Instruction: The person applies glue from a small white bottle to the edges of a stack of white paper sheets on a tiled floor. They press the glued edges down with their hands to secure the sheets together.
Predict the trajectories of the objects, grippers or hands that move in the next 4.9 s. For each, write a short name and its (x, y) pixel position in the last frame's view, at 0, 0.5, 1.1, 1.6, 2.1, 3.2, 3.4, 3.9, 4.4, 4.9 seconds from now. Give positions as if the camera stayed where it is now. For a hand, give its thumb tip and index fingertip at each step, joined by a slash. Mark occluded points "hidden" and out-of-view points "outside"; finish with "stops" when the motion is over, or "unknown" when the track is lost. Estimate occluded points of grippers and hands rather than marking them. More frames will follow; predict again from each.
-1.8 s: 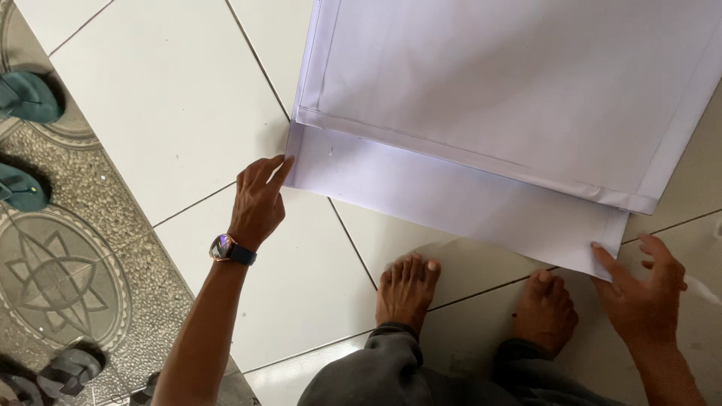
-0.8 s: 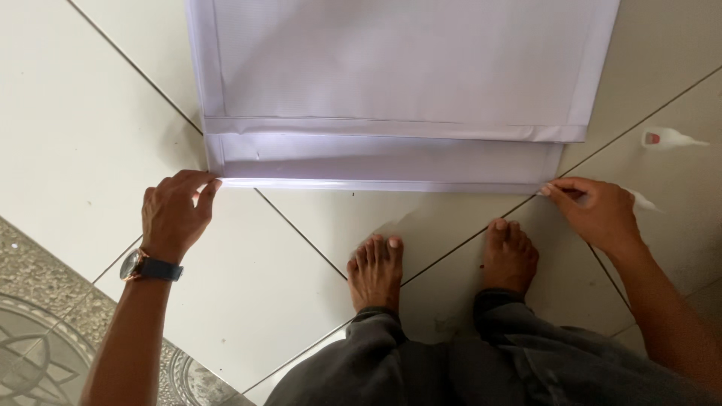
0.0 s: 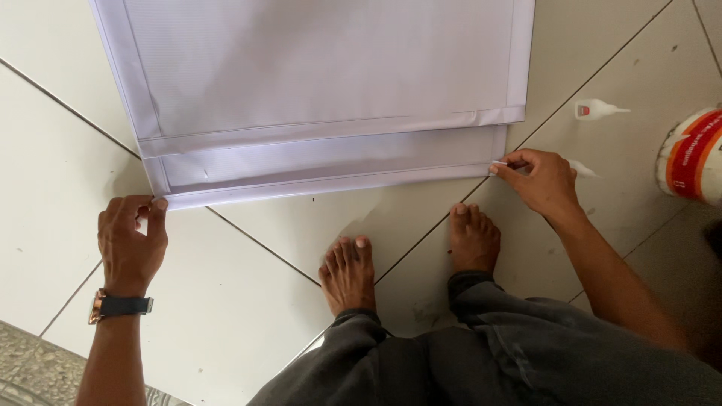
white paper sheet: (329, 165) (327, 162) (324, 164) (311, 166) (327, 166) (320, 168) (319, 168) (317, 164) stops
left hand: (160, 205)/(157, 207) (156, 202)/(155, 207) (153, 206)/(149, 212) (147, 204)/(141, 211) (148, 197)/(141, 210) (181, 222)/(146, 194) (182, 224)/(143, 193) (189, 219)/(152, 190) (197, 200)/(148, 192) (244, 187)/(139, 193)
right hand: (489, 166)/(499, 172) (490, 166)/(504, 172) (492, 164)/(501, 173) (410, 162)/(400, 147) (222, 211)/(173, 214) (219, 215)/(174, 212) (223, 216)/(183, 211) (324, 202)/(283, 198) (359, 208)/(325, 201) (334, 215)/(301, 194)

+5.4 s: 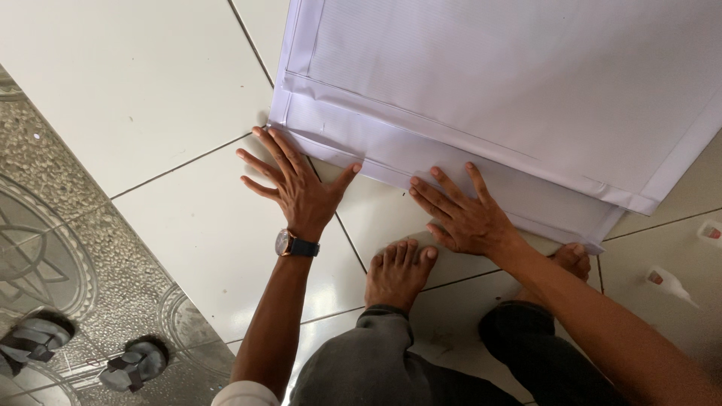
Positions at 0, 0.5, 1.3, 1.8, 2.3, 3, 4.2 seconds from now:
white paper sheet: (440, 169) (438, 168) (433, 167) (430, 168) (429, 171) (432, 172) (425, 177)
left hand: (362, 163)/(273, 129) (386, 172)/(295, 139) (389, 171)/(298, 139) (385, 174)/(297, 140) (349, 155)/(275, 130) (308, 145)/(260, 120) (307, 144)/(269, 120)
right hand: (427, 225)/(408, 189) (407, 217)/(383, 182) (448, 224)/(424, 193) (533, 255)/(510, 225) (579, 277)/(559, 242) (608, 289)/(584, 250) (644, 309)/(654, 310)

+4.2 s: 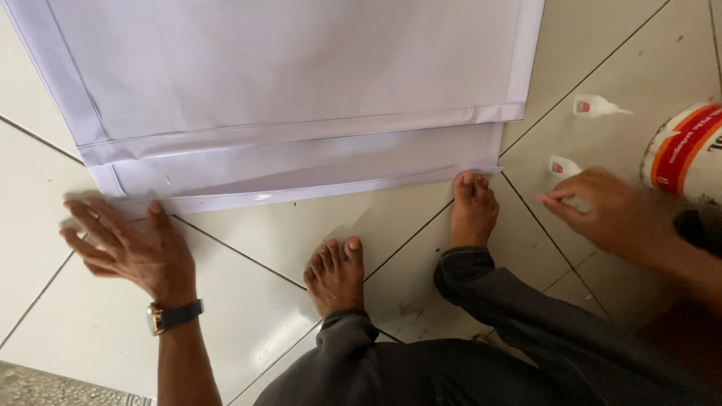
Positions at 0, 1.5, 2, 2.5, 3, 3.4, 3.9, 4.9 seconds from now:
small white glue bottle: (566, 169) (139, 202) (181, 199) (311, 183) (408, 173) (266, 265) (248, 268) (253, 262)
white paper sheet: (305, 171) (303, 174) (300, 173) (299, 169) (301, 169) (306, 172) (303, 169) (279, 186)
left hand: (153, 202)/(86, 201) (90, 227)/(94, 227) (92, 226)/(95, 227) (94, 224)/(98, 225) (95, 223)/(91, 223) (93, 222)/(93, 220) (100, 215)/(90, 220) (84, 224)/(59, 212)
right hand: (546, 203)/(555, 199) (155, 208)/(128, 205) (195, 207)/(169, 203) (327, 186)/(309, 186) (420, 180)/(396, 166) (271, 271)/(246, 268) (252, 262)/(223, 270) (165, 250)/(107, 234)

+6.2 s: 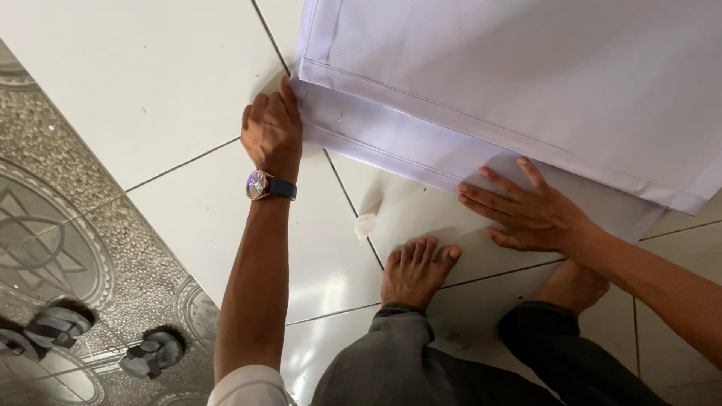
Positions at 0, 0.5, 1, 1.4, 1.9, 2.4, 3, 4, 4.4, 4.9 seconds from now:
small white glue bottle: (365, 224) (365, 224) (365, 224) (365, 224) (365, 224) (365, 224) (365, 225) (633, 241) (584, 224) (625, 247)
white paper sheet: (457, 160) (466, 164) (464, 162) (465, 163) (464, 160) (466, 163) (463, 162) (476, 168) (488, 168) (482, 169)
left hand: (283, 83)/(283, 118) (284, 84)/(283, 119) (272, 80)/(268, 103) (270, 80)/(270, 103) (264, 80)/(266, 103) (267, 80)/(267, 104) (263, 79)/(266, 104) (578, 253)/(591, 236) (573, 259)/(585, 252) (560, 255)/(577, 247)
right hand: (486, 232)/(461, 197) (527, 245)/(505, 211) (542, 244)/(528, 219) (499, 214)/(484, 181) (494, 224)/(482, 183) (511, 227)/(503, 193) (376, 238)/(357, 204) (638, 255)/(634, 225) (599, 232)/(595, 221) (639, 254)/(625, 240)

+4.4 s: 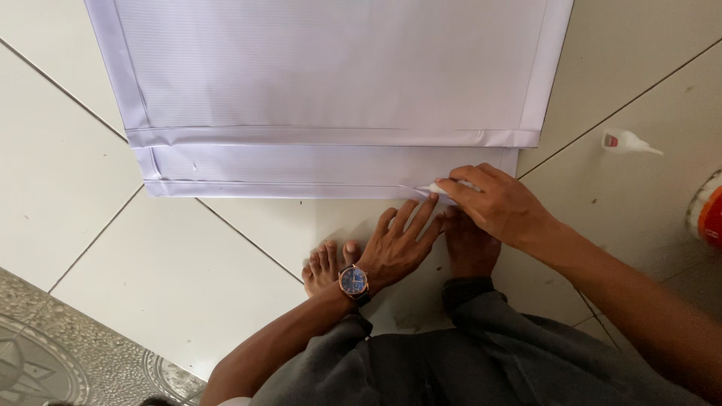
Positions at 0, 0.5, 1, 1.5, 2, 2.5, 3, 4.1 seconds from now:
small white glue bottle: (444, 188) (495, 196) (534, 195) (547, 199) (552, 200) (555, 198) (564, 195) (556, 189)
left hand: (435, 227)/(440, 217) (425, 226)/(433, 215) (412, 232)/(428, 216) (400, 236)/(422, 215) (413, 227)/(450, 210) (453, 242)/(503, 222) (506, 224)/(523, 200) (498, 223)/(507, 200)
right hand: (453, 193)/(443, 185) (503, 198)/(485, 191) (534, 203)/(525, 188) (550, 201)/(544, 188) (557, 203)/(556, 189) (559, 201)/(558, 188) (566, 200)/(566, 185) (554, 196)/(561, 183)

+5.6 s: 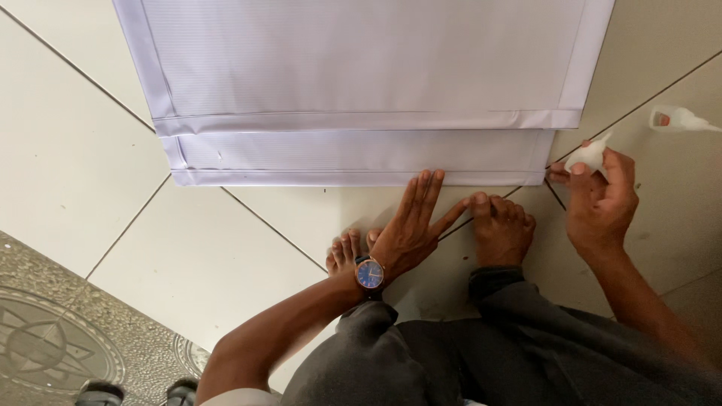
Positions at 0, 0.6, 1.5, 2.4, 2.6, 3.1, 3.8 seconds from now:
small white glue bottle: (587, 157) (605, 175) (614, 162) stops
white paper sheet: (365, 63) (365, 63) (365, 63) (365, 63) (365, 63) (365, 63) outside
left hand: (437, 227)/(468, 199) (296, 200)/(268, 172) (211, 179)/(164, 166) (210, 181)/(164, 166) (209, 181)/(163, 166) (191, 175)/(153, 158) (171, 101)/(155, 112)
right hand: (579, 164)/(587, 148) (595, 180)/(614, 180) (572, 186)/(622, 182) (404, 214)/(395, 164) (321, 211)/(286, 171) (467, 173)/(464, 161) (572, 103)/(600, 111)

